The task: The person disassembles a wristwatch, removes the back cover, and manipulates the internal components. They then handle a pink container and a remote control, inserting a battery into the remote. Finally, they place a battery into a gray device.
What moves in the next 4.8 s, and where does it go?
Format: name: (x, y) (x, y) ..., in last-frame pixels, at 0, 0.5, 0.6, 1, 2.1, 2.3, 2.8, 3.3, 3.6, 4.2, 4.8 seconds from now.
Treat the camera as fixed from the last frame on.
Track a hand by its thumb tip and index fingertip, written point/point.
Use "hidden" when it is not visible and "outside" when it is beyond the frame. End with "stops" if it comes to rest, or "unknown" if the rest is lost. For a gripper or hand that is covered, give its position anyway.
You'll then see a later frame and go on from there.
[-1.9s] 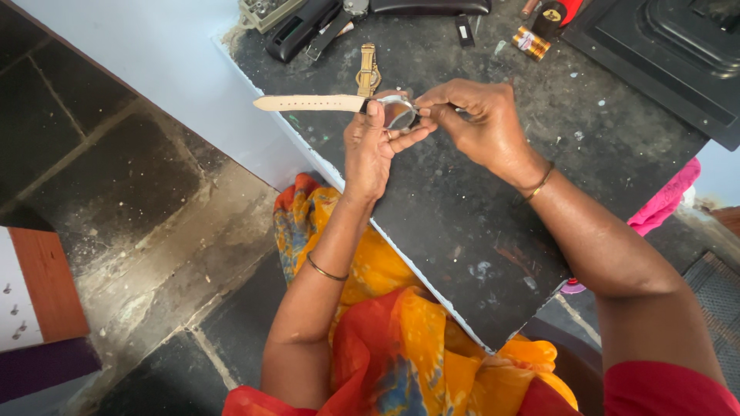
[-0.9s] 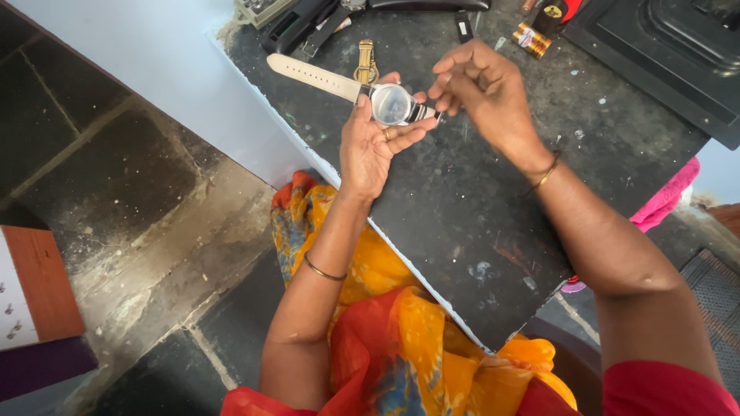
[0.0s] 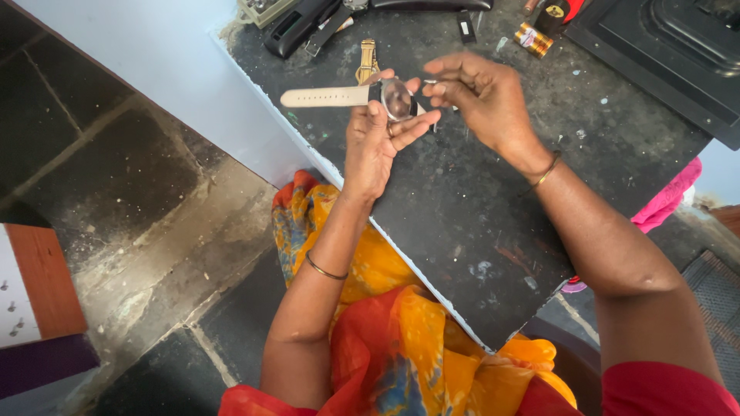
flat screwdriver bit: (432, 81) (419, 108) (417, 115) (414, 116) (412, 118) (410, 118) (406, 116) (414, 94) (419, 96) (414, 121) (412, 123)
left hand: (373, 101)/(390, 71) (370, 105)/(385, 75) (371, 105)/(383, 78) (376, 107)/(383, 85) (380, 106)/(383, 87) (382, 104)/(384, 87) (380, 102)/(387, 87) (389, 104)/(394, 90) (365, 99)/(388, 83) (351, 107)/(381, 73) (363, 109)/(390, 79)
right hand: (439, 83)/(430, 66) (427, 106)/(421, 97) (422, 115)/(416, 107) (419, 115)/(414, 109) (424, 120)/(416, 111) (424, 122)/(418, 113) (418, 125)/(416, 114) (428, 104)/(428, 96) (432, 95)/(426, 88) (422, 122)/(417, 110) (424, 123)/(414, 114)

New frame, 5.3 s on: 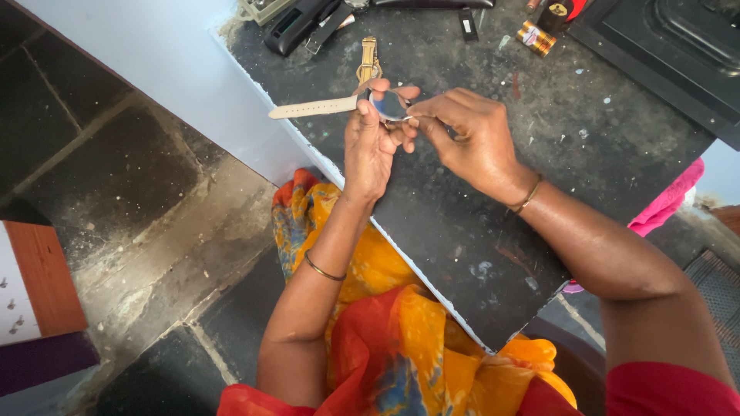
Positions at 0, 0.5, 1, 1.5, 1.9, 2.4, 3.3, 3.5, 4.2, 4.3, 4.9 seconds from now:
black-strap wristwatch: (388, 106) (388, 104) (389, 104) (390, 106) (397, 118) (404, 100) (320, 76) (321, 61) (349, 57) stops
flat screwdriver bit: (412, 118) (409, 115) (410, 113) (455, 65) hidden hidden hidden (459, 50) (466, 91) stops
left hand: (359, 102)/(385, 82) (358, 102)/(384, 83) (362, 101)/(387, 85) (365, 103)/(381, 89) (385, 101)/(391, 113) (405, 114)/(376, 75) (324, 75)/(311, 56) (331, 51)/(318, 35) (365, 71)/(358, 58) (377, 86)/(372, 72) (381, 95)/(374, 79)
right hand: (420, 117)/(415, 111) (417, 116)/(415, 106) (419, 116)/(418, 109) (464, 67)/(461, 57) (469, 54)/(457, 48) (458, 66)/(444, 54) (475, 52)/(457, 46) (472, 53)/(466, 36) (471, 91)/(465, 84) (473, 89)/(466, 83) (476, 83)/(466, 78)

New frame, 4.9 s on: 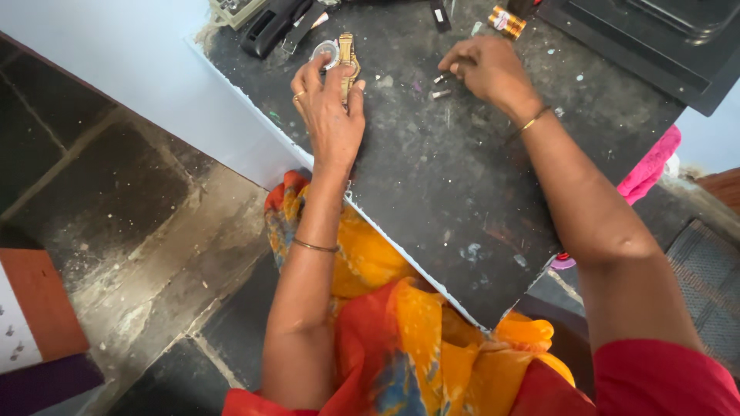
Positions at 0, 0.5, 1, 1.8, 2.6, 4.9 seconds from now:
small metal screwdriver bit: (441, 94) (440, 99) (403, 100) hidden hidden hidden
left hand: (361, 87)/(353, 71) (368, 87)/(358, 73) (403, 107)/(404, 76) (359, 78)/(354, 68) outside unknown
right hand: (454, 69)/(444, 65) (441, 99)/(439, 90) (413, 99)/(412, 84) (396, 145)/(400, 131) (397, 156)/(406, 142) (409, 165)/(410, 151)

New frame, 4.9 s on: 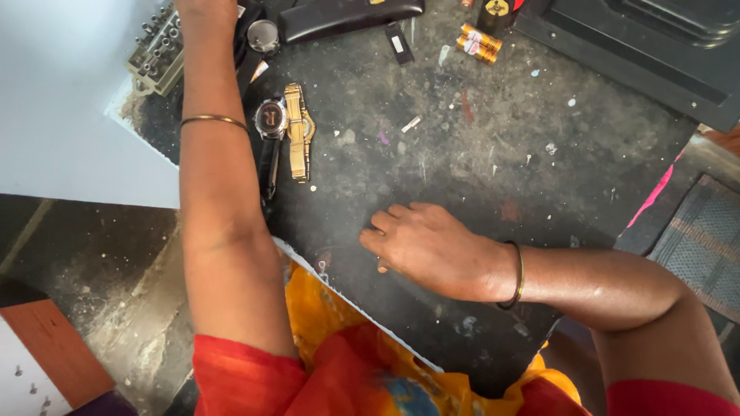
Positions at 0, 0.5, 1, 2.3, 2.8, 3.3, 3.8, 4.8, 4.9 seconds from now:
right hand: (385, 267)/(384, 250) (381, 269)/(380, 252) (380, 239)/(382, 219) (364, 242)/(331, 205) (443, 84)/(431, 74) outside (414, 37)/outside (414, 39)/outside (412, 39)/outside

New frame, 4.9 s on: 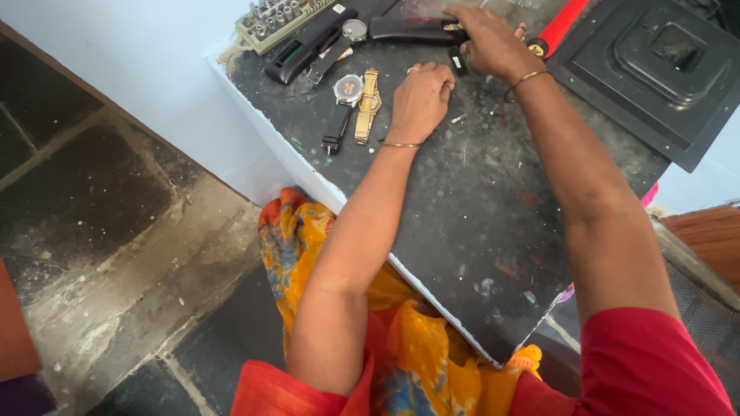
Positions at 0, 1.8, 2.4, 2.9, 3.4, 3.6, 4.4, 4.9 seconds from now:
pink cylindrical container with white base: hidden (426, 18) (437, 40) (479, 65) (496, 72) (496, 72) (497, 75) (501, 77)
left hand: (447, 87)/(449, 85) (434, 45)/(438, 40) (441, 46)/(419, 25) (507, 95)/(463, 38) (516, 102)/(486, 62) (515, 102)/(490, 62) (517, 105)/(487, 67) (515, 107)/(489, 71)
right hand: (465, 51)/(450, 9) (450, 23)/(468, 3) (448, 94)/(478, 32) (469, 73)/(496, 30) (467, 79)/(502, 31) (467, 80)/(500, 31) (469, 80)/(500, 33) (467, 81)/(491, 33)

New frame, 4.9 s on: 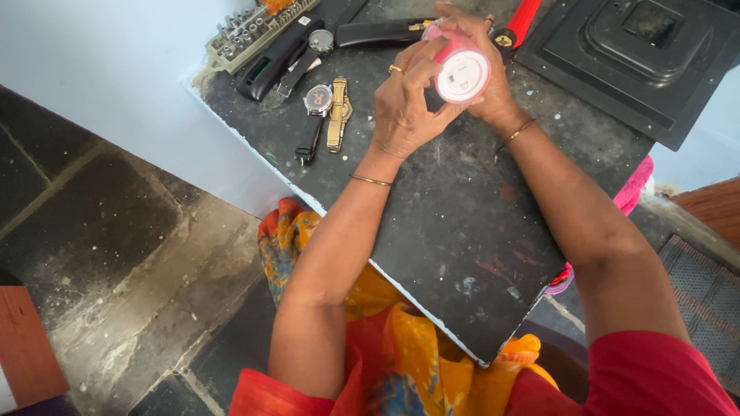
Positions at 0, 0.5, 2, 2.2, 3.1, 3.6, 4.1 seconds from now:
pink cylindrical container with white base: (458, 66) (459, 68) (429, 59) (430, 64) (430, 73) stops
left hand: (474, 95)/(436, 63) (475, 98)/(439, 62) (451, 65)/(419, 41) (453, 68)/(423, 45) (452, 74)/(419, 59) (454, 75)/(415, 60) (458, 77)/(415, 49)
right hand: (428, 73)/(445, 24) (426, 77)/(439, 28) (428, 91)/(430, 21) (428, 91)/(429, 29) (433, 99)/(427, 46) stops

